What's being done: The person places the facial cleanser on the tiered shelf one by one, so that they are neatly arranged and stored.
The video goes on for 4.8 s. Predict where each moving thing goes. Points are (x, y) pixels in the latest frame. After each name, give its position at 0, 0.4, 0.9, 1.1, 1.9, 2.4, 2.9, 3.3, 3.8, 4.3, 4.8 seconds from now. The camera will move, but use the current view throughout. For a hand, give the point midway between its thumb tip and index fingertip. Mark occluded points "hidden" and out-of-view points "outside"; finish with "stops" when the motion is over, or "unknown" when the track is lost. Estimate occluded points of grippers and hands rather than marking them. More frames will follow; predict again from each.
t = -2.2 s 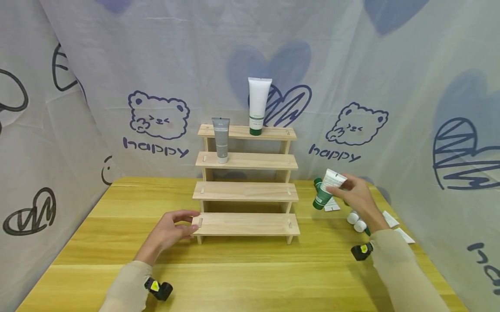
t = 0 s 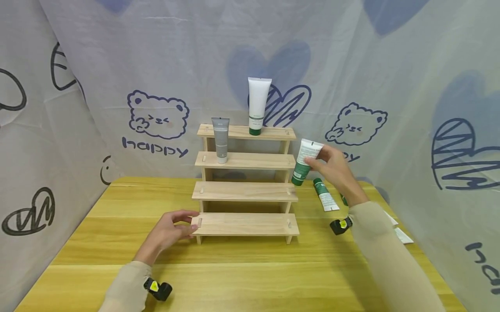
white and green cleanser tube: (305, 162) (295, 159) (286, 154) (282, 152) (264, 146) (257, 145) stops
right hand: (300, 154) (292, 151) (283, 145) (279, 143) (262, 138) (256, 137) (254, 135) (254, 135) (256, 134) (275, 138) (306, 157)

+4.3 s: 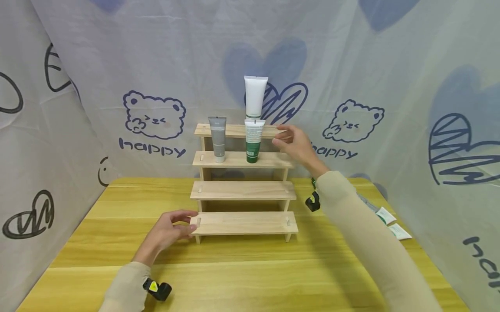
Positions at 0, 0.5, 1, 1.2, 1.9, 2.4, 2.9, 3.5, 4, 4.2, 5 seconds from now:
gray cleanser tube with white cap: (357, 204) (357, 204) (357, 204) (357, 204) (353, 209) (350, 208) (348, 207) (347, 208) (346, 208) (347, 208) (355, 206)
right hand: (272, 136) (303, 155) (327, 182) (334, 190) (346, 203) (341, 204) (341, 205) (339, 203) (341, 202) (342, 203) (352, 203)

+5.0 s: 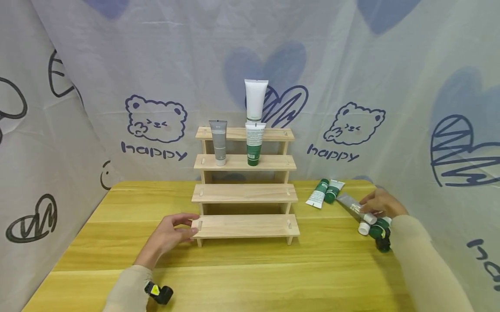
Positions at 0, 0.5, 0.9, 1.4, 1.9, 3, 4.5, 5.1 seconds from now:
gray cleanser tube with white cap: (356, 209) (353, 207) (351, 208) (350, 213) (350, 216) (347, 203) (332, 180) (326, 174)
right hand: (354, 206) (356, 206) (352, 207) (349, 209) (351, 213) (342, 205) (326, 181) (320, 176)

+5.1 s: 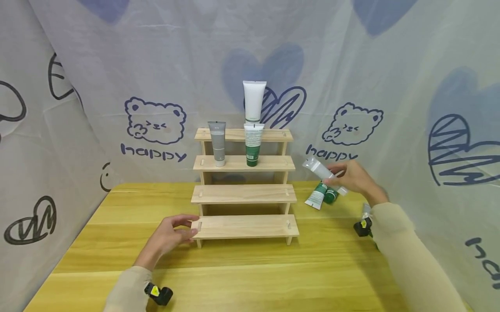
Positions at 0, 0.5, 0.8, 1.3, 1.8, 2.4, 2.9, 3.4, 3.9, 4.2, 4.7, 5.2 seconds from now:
gray cleanser tube with white cap: (324, 174) (317, 166) (310, 162) (302, 155) (296, 151) (292, 146) (288, 144) (283, 144) stops
right hand: (319, 176) (311, 169) (306, 165) (298, 158) (292, 152) (288, 148) (284, 147) (279, 146) stops

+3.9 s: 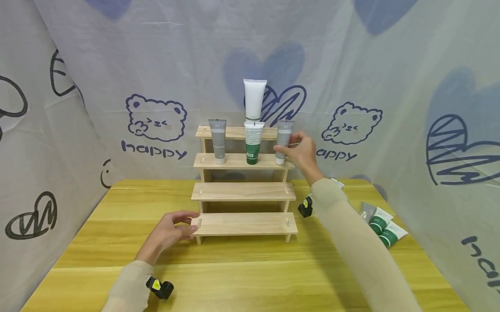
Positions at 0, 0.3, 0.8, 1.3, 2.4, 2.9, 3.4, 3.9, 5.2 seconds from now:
white and green cleanser tube: (337, 184) (337, 184) (337, 184) (337, 184) (337, 184) (337, 184) (337, 184) (330, 189) (327, 192)
right hand: (279, 145) (279, 145) (279, 145) (279, 145) (293, 144) (311, 156) (324, 170) (330, 182) (326, 195)

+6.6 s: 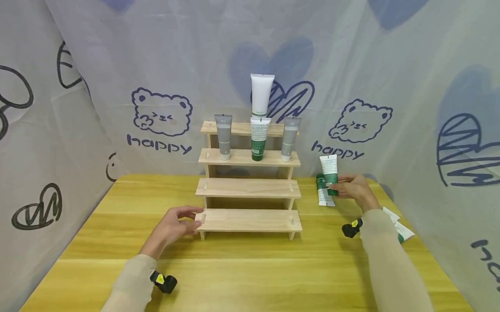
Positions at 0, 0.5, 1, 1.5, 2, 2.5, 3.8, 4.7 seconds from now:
white and green cleanser tube: (330, 175) (329, 169) (328, 165) (325, 165) (325, 164) (323, 164) (306, 165) (289, 167)
right hand: (327, 181) (326, 176) (325, 174) (322, 173) (320, 172) (318, 173) (303, 174) (287, 176)

